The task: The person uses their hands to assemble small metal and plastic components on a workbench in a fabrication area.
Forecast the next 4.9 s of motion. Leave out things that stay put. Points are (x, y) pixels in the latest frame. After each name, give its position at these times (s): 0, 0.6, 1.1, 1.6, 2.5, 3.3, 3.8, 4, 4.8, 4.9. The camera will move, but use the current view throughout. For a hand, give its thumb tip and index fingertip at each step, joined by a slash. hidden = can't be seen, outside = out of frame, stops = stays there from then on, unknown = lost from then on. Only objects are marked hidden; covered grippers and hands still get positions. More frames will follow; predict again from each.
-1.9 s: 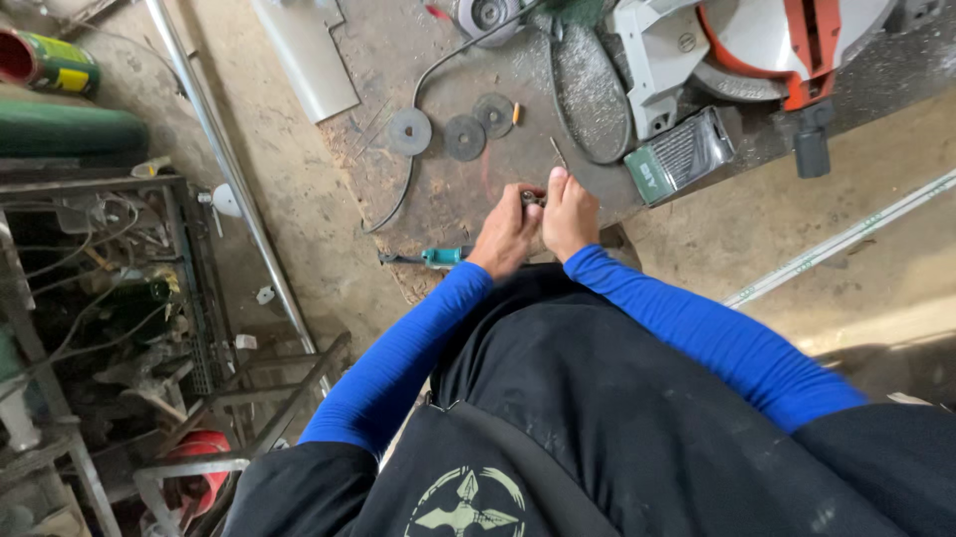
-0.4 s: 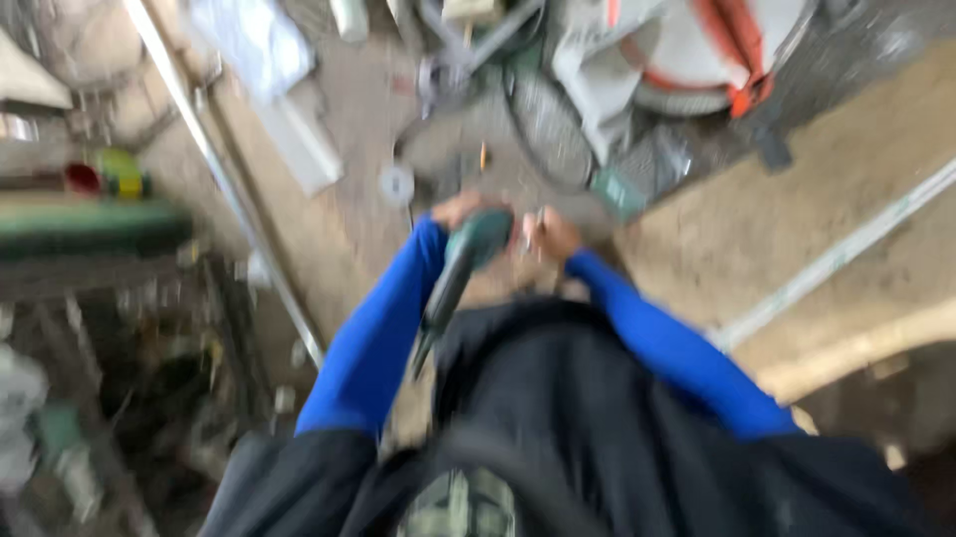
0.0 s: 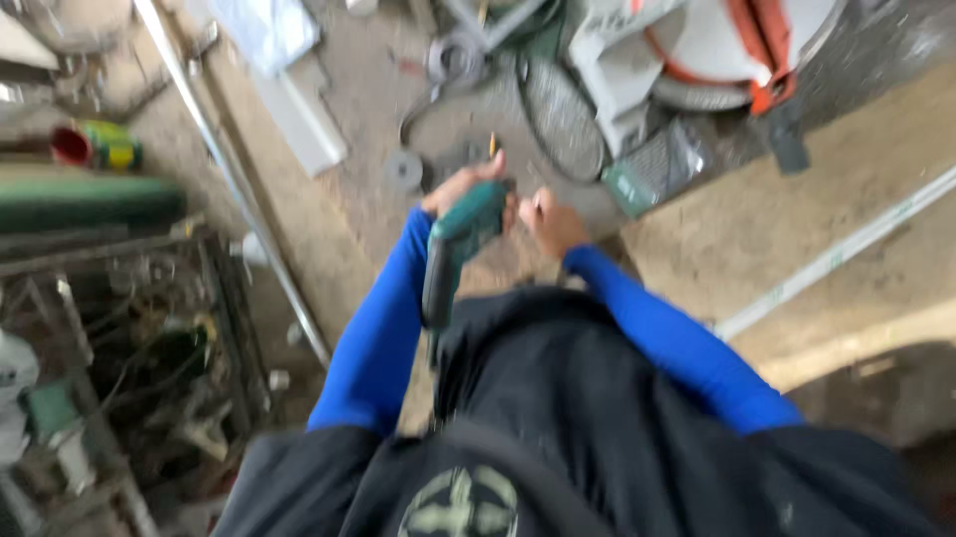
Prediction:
teal electric drill: (463, 239) (468, 263) (476, 269) stops
T-shaped metal chuck key: (538, 218) (515, 216) stops
thin metal drill bit: hidden (527, 167) (519, 171) (494, 178) (493, 196) (493, 193) (497, 195) (498, 196) (504, 187) (505, 183)
left hand: (501, 155)/(509, 192) (512, 214)/(485, 203) (505, 224)/(492, 206) (504, 215)/(484, 200) (507, 221)/(491, 206) (503, 219)/(495, 194) stops
right hand: (524, 204)/(537, 205) (530, 177)/(542, 175) (525, 190)/(531, 185) (508, 178)/(501, 171) (492, 180)/(490, 169) (494, 180)/(486, 174) (496, 183)/(495, 174) (497, 183)/(497, 179) (500, 182)/(500, 167) (523, 158)/(521, 149)

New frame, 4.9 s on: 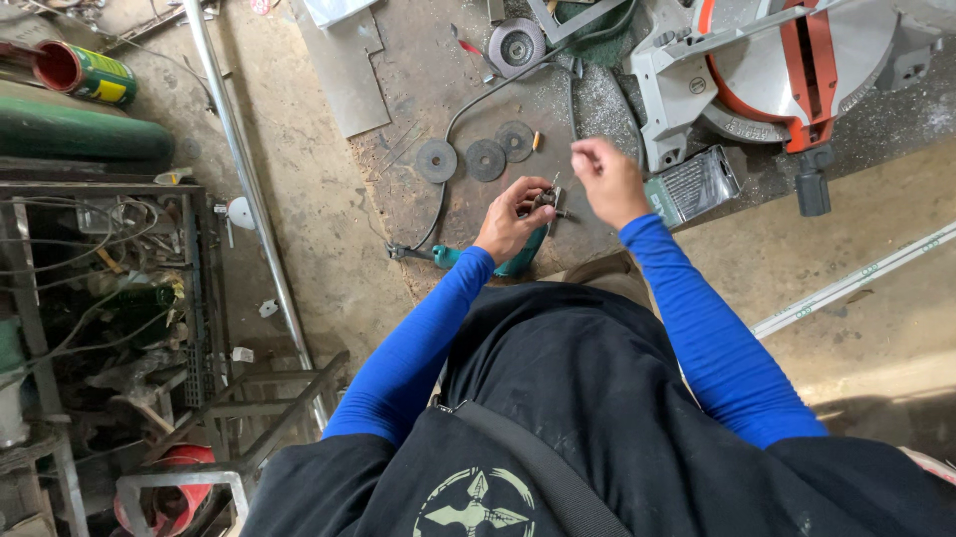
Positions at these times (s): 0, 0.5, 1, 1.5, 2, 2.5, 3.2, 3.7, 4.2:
teal electric drill: (517, 258) (516, 256) (519, 252) (519, 252) (520, 253) (520, 254) (517, 255) (493, 252) (500, 248)
T-shaped metal chuck key: (556, 215) (557, 221) (577, 202) (575, 202) (576, 206) (572, 207) (561, 213) (569, 224) (567, 199)
right hand: (579, 158)/(577, 149) (567, 223)/(559, 216) (571, 200)/(573, 194) (568, 201)/(574, 196) (568, 201)/(572, 203) (566, 209)/(571, 206) (572, 218)/(564, 212) (569, 225)/(560, 204) (595, 182)/(576, 175)

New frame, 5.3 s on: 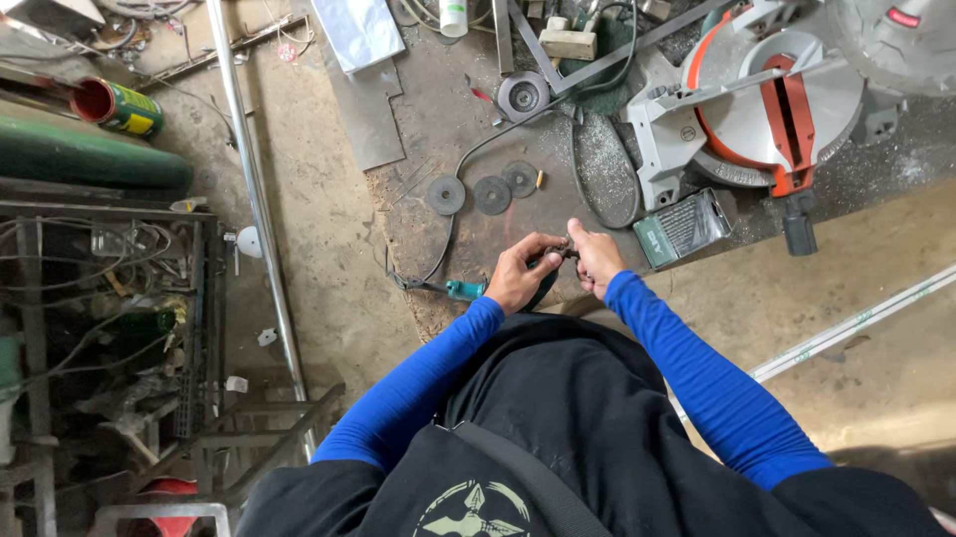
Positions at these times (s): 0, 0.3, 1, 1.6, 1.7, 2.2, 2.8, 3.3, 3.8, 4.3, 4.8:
T-shaped metal chuck key: (572, 252) (570, 254) (563, 245) (596, 255) (587, 255) (579, 258) (579, 253) (572, 252) (568, 249) (568, 247) (571, 240)
right hand: (575, 219)/(571, 247) (580, 220)/(566, 242) (571, 220)/(574, 237) (601, 220)/(596, 238) (588, 228)/(585, 243) (580, 232)/(577, 245) (581, 228)/(579, 239) (583, 219)/(572, 242) (575, 223)/(567, 251) (583, 220)/(573, 246) (576, 222)/(573, 234)

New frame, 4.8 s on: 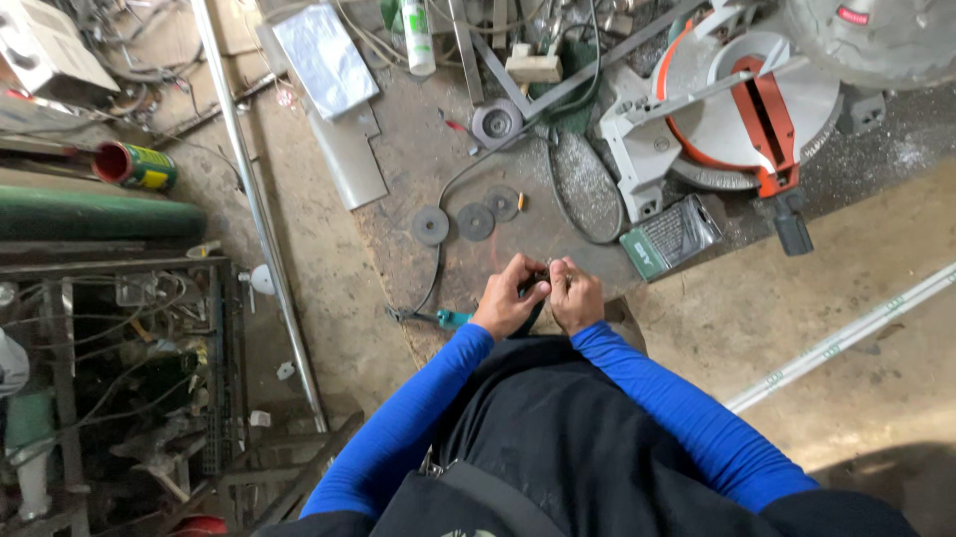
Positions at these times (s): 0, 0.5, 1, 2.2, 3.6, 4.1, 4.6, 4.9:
teal electric drill: (517, 316) (498, 320) (498, 330) (511, 328) (527, 332) (520, 333) stops
left hand: (544, 287)/(539, 271) (547, 297)/(532, 280) (548, 309)/(531, 295) (539, 298)/(531, 290) (542, 294)/(536, 289) (556, 293)/(540, 276) stops
right hand: (556, 262)/(556, 272) (597, 257)/(570, 298) (551, 282)/(561, 308) (554, 294)/(559, 295) (567, 277)/(565, 283) (570, 280)/(562, 283) (564, 275)/(564, 279) (564, 275)/(564, 275)

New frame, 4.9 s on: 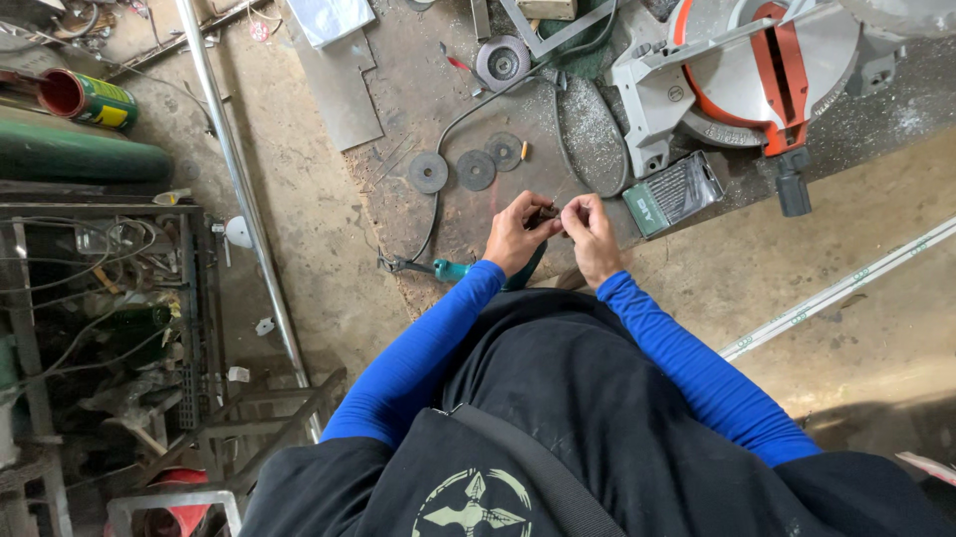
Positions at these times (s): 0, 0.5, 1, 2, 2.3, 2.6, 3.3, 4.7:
T-shaped metal chuck key: (565, 218) (586, 201) stops
right hand: (569, 209)/(569, 210) (561, 202)/(563, 199) (564, 195)/(565, 193) stops

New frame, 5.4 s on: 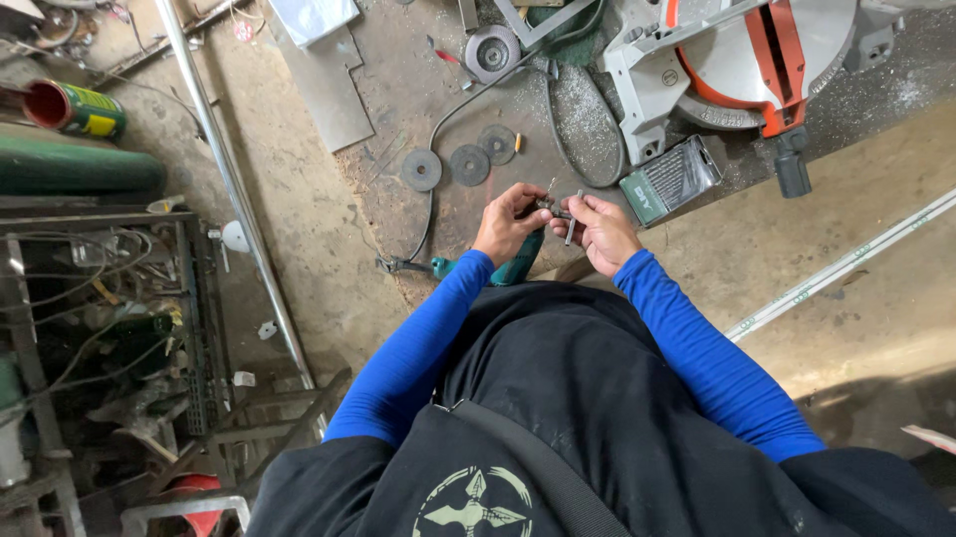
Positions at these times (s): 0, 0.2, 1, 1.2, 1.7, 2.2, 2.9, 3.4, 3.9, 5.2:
T-shaped metal chuck key: (571, 219) (570, 218) (566, 230) (564, 234) (558, 224) (554, 224) (565, 216) (563, 228) (559, 227) (545, 220)
thin metal drill bit: (550, 186) (549, 185) (552, 194) (553, 197) (553, 201) (551, 202) (547, 202) (544, 203) (539, 207) (536, 201)
left hand: (548, 214)/(543, 196) (547, 213)/(543, 197) (543, 214)/(545, 204) (545, 216)/(546, 207) (547, 221)/(545, 213) (546, 222)/(544, 214) (545, 219)/(543, 211) (548, 227)/(535, 213) (545, 230)/(530, 216) (541, 220)/(525, 218)
right hand: (577, 198)/(567, 203) (574, 198)/(564, 203) (563, 197)/(555, 210) (575, 184)/(552, 211) (572, 186)/(558, 223) (569, 187)/(562, 224) (560, 192)/(559, 206) (597, 193)/(570, 234) (546, 220)/(551, 236) (557, 200)/(556, 213)

